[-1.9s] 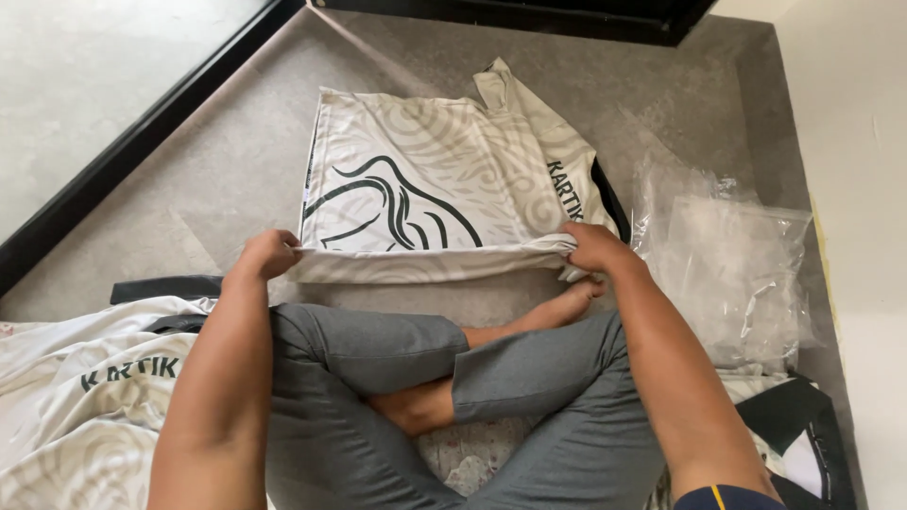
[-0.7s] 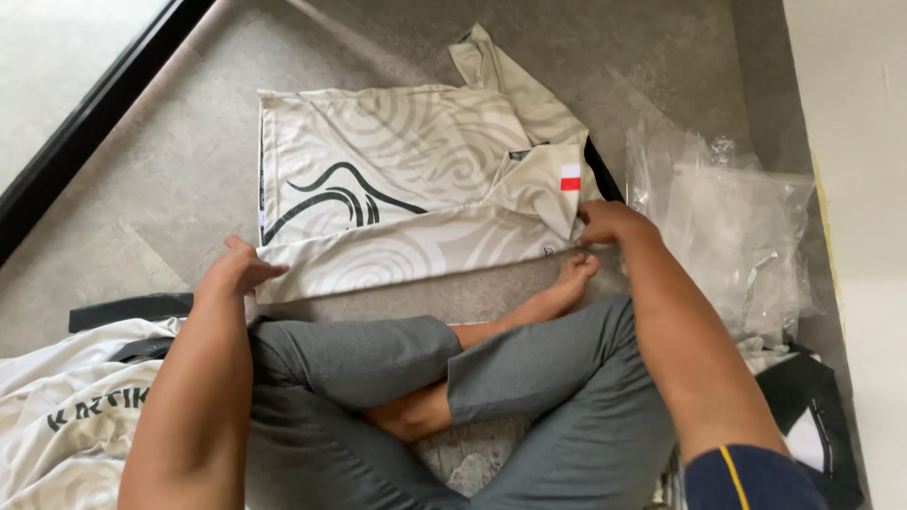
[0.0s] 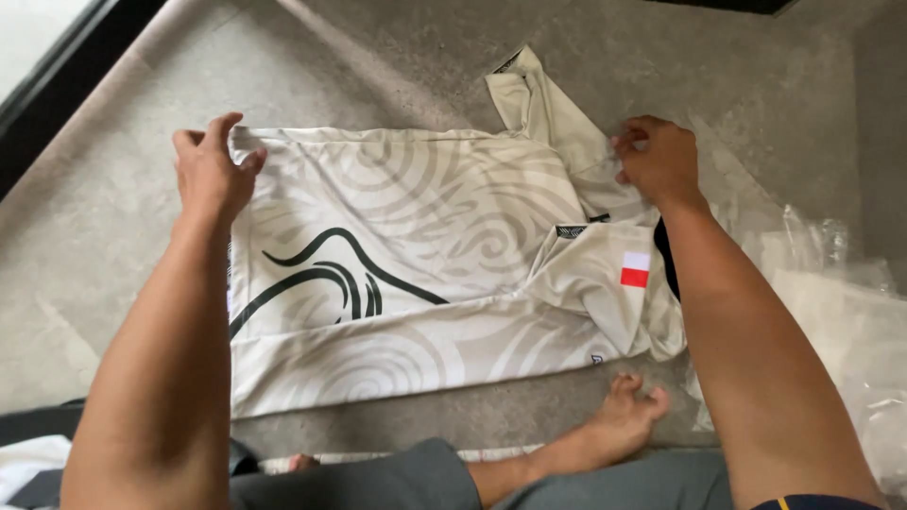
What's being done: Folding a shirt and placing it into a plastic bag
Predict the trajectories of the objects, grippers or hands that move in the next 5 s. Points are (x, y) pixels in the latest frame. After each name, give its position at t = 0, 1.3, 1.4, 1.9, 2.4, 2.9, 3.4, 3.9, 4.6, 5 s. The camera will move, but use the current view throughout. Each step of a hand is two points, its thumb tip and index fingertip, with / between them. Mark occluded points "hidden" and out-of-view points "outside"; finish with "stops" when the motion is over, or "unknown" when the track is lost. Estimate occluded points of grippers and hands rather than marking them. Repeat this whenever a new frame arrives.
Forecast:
white swirl-patterned shirt with black collar: (442, 262) (457, 273) (451, 267) (447, 266) (456, 274) (455, 271) (453, 254) (455, 252) (459, 262) (459, 264)
left hand: (260, 157)/(236, 121) (284, 351)/(252, 301) (295, 363)/(270, 307) (268, 327)/(259, 311) (232, 330)/(238, 320) (254, 337)/(211, 310) (233, 355)/(224, 345) (227, 360)/(218, 336) (248, 366)/(231, 343) (239, 369)/(230, 356)
right hand: (618, 140)/(621, 128) (619, 332)/(621, 278) (595, 377)/(593, 307) (610, 330)/(613, 308) (631, 304)/(624, 291) (655, 307)/(680, 279) (656, 327)/(661, 313) (664, 349)/(669, 323) (668, 341)/(664, 324) (687, 345)/(677, 321)

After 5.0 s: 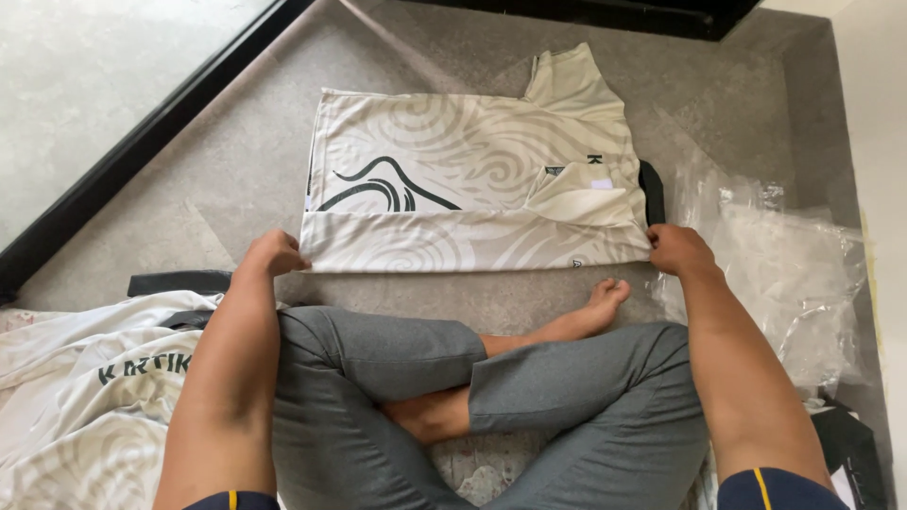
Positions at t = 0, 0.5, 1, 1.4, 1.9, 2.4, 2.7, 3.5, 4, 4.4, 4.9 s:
white swirl-patterned shirt with black collar: (478, 187) (478, 190) (475, 186) (475, 181) (474, 177) (474, 179) (454, 192) stops
left hand: (309, 262)/(302, 257) (319, 245)/(289, 231) (319, 215)/(316, 214) (316, 205)/(309, 203) (328, 214)/(308, 191) (351, 236)/(340, 193) (318, 225)/(322, 190) (372, 222)/(338, 178) (374, 216)/(342, 176) (374, 215)/(341, 177) (370, 219)/(341, 187)
right hand: (653, 256)/(647, 244) (655, 229)/(651, 222) (616, 198)/(633, 178) (624, 191)/(621, 191) (645, 219)/(644, 213) (623, 234)/(628, 216) (601, 214)/(612, 188) (636, 187)/(642, 166) (623, 177)/(629, 167) (625, 186)/(629, 170) (626, 213)/(644, 182)

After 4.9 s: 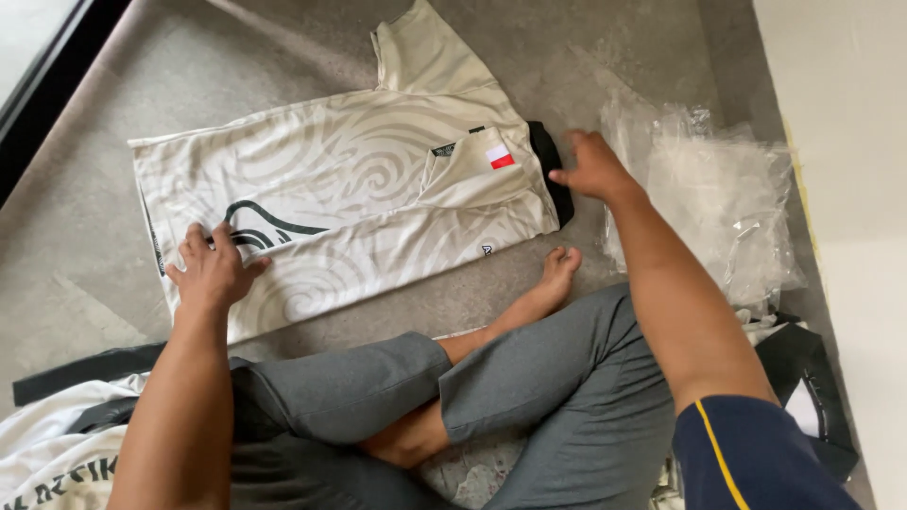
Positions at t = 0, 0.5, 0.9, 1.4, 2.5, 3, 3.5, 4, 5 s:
white swirl-patterned shirt with black collar: (349, 204) (352, 213) (356, 206) (361, 206) (384, 190) (367, 194) stops
left hand: (270, 259)/(225, 230) (214, 265)/(212, 262) (210, 265)/(203, 258) (234, 270)/(211, 262) (216, 295)/(196, 289) (207, 307)/(180, 303) (212, 333)/(198, 321) (206, 271)/(185, 238) (285, 296)/(276, 295)
right hand: (551, 176)/(563, 136) (510, 194)/(504, 182) (512, 191)/(510, 157) (535, 215)/(531, 214) (561, 215)/(561, 209) (569, 211)/(567, 206) (556, 197)/(557, 194) (544, 173)/(536, 153) (565, 223)/(553, 220)

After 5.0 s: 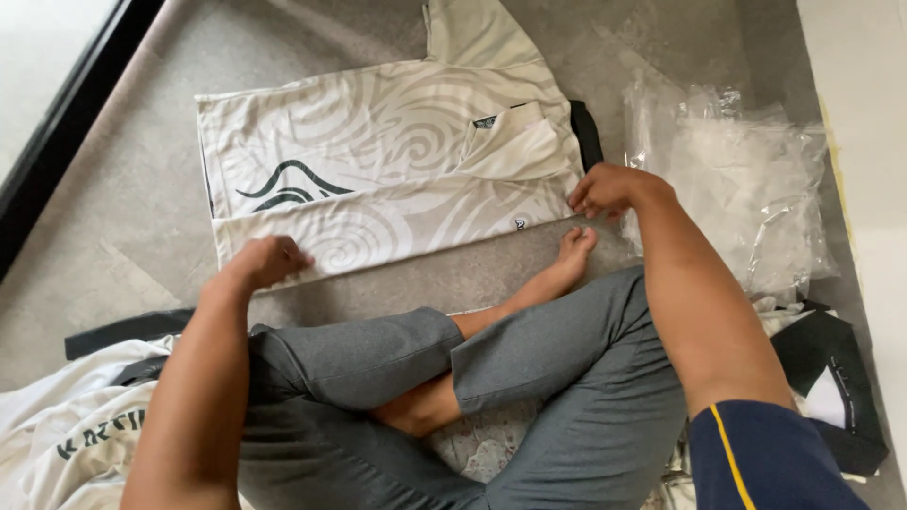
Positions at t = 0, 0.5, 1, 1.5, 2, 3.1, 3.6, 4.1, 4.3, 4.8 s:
left hand: (310, 267)/(300, 267) (307, 263)/(293, 244) (453, 186)/(447, 150) (481, 143)/(473, 130) (456, 126)/(446, 111) (484, 197)/(460, 143) (475, 212)/(446, 168) (465, 201)/(439, 179) (469, 205)/(448, 178) (474, 206)/(474, 194)
right hand: (585, 205)/(573, 204) (579, 180)/(580, 167) (546, 150)/(547, 120) (536, 113)/(538, 106) (551, 100)/(547, 96) (544, 161)/(545, 128) (534, 175)/(531, 156) (551, 197)/(546, 198) (554, 182)/(542, 169) (553, 167)/(546, 160)

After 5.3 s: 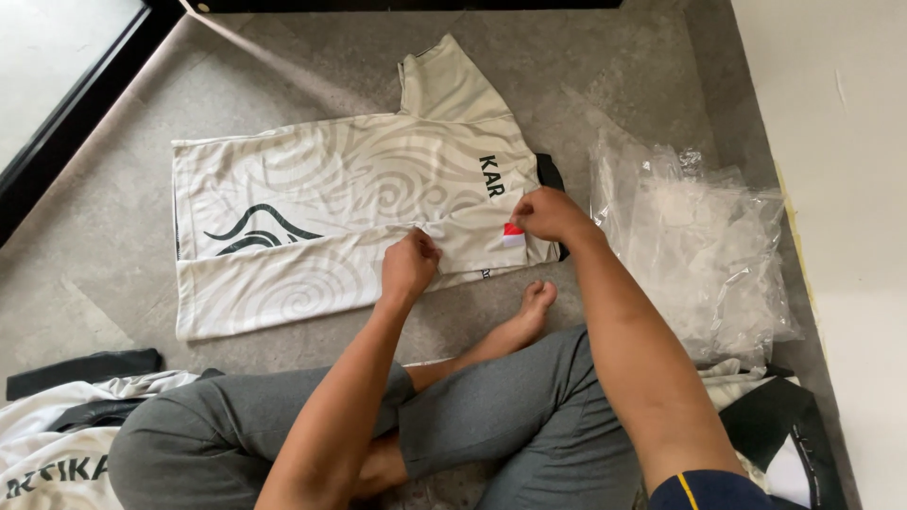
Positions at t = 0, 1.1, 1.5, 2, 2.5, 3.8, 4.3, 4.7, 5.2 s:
white swirl-patterned shirt with black collar: (364, 215) (364, 216) (365, 220) (368, 221) (375, 216) (369, 215) (361, 225) (362, 247) (353, 238)
left hand: (436, 257)/(429, 251) (461, 265)/(444, 219) (468, 267)/(442, 220) (315, 291)/(297, 234) (226, 285)/(217, 269) (254, 308)/(236, 276) (239, 323)/(199, 292) (233, 328)/(211, 317) (234, 262)/(211, 233)
right hand: (516, 223)/(514, 218) (435, 265)/(450, 218) (461, 249)/(484, 205) (457, 255)/(482, 207) (465, 232)/(488, 194) (436, 232)/(464, 194) (472, 244)/(505, 224) (471, 270)/(507, 246) (464, 229)/(482, 180)

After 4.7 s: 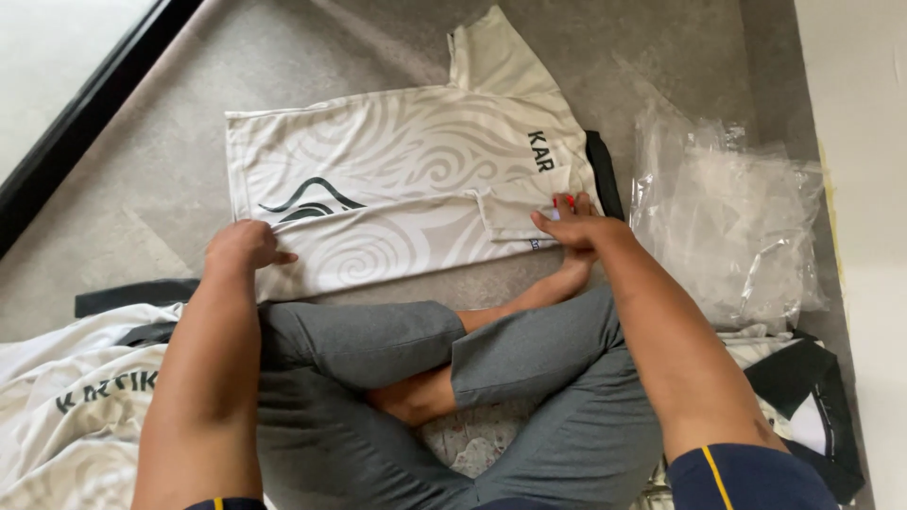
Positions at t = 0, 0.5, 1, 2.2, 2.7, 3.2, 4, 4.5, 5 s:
white swirl-patterned shirt with black collar: (418, 190) (412, 179) (417, 176) (419, 206) (418, 206) (418, 209) stops
left hand: (293, 260)/(269, 249) (300, 194)/(279, 163) (256, 119)/(251, 98) (259, 218)/(255, 204) (251, 209)/(230, 206) (258, 210)/(232, 199) (253, 215)/(223, 187) (244, 214)/(250, 202) (241, 218)/(247, 206)
right hand: (530, 214)/(559, 197) (525, 175)/(544, 129) (546, 65)/(563, 38) (536, 161)/(544, 136) (551, 187)/(550, 171) (551, 176)/(546, 171) (529, 173)/(527, 164) (537, 205)/(534, 181) (559, 168)/(569, 146)

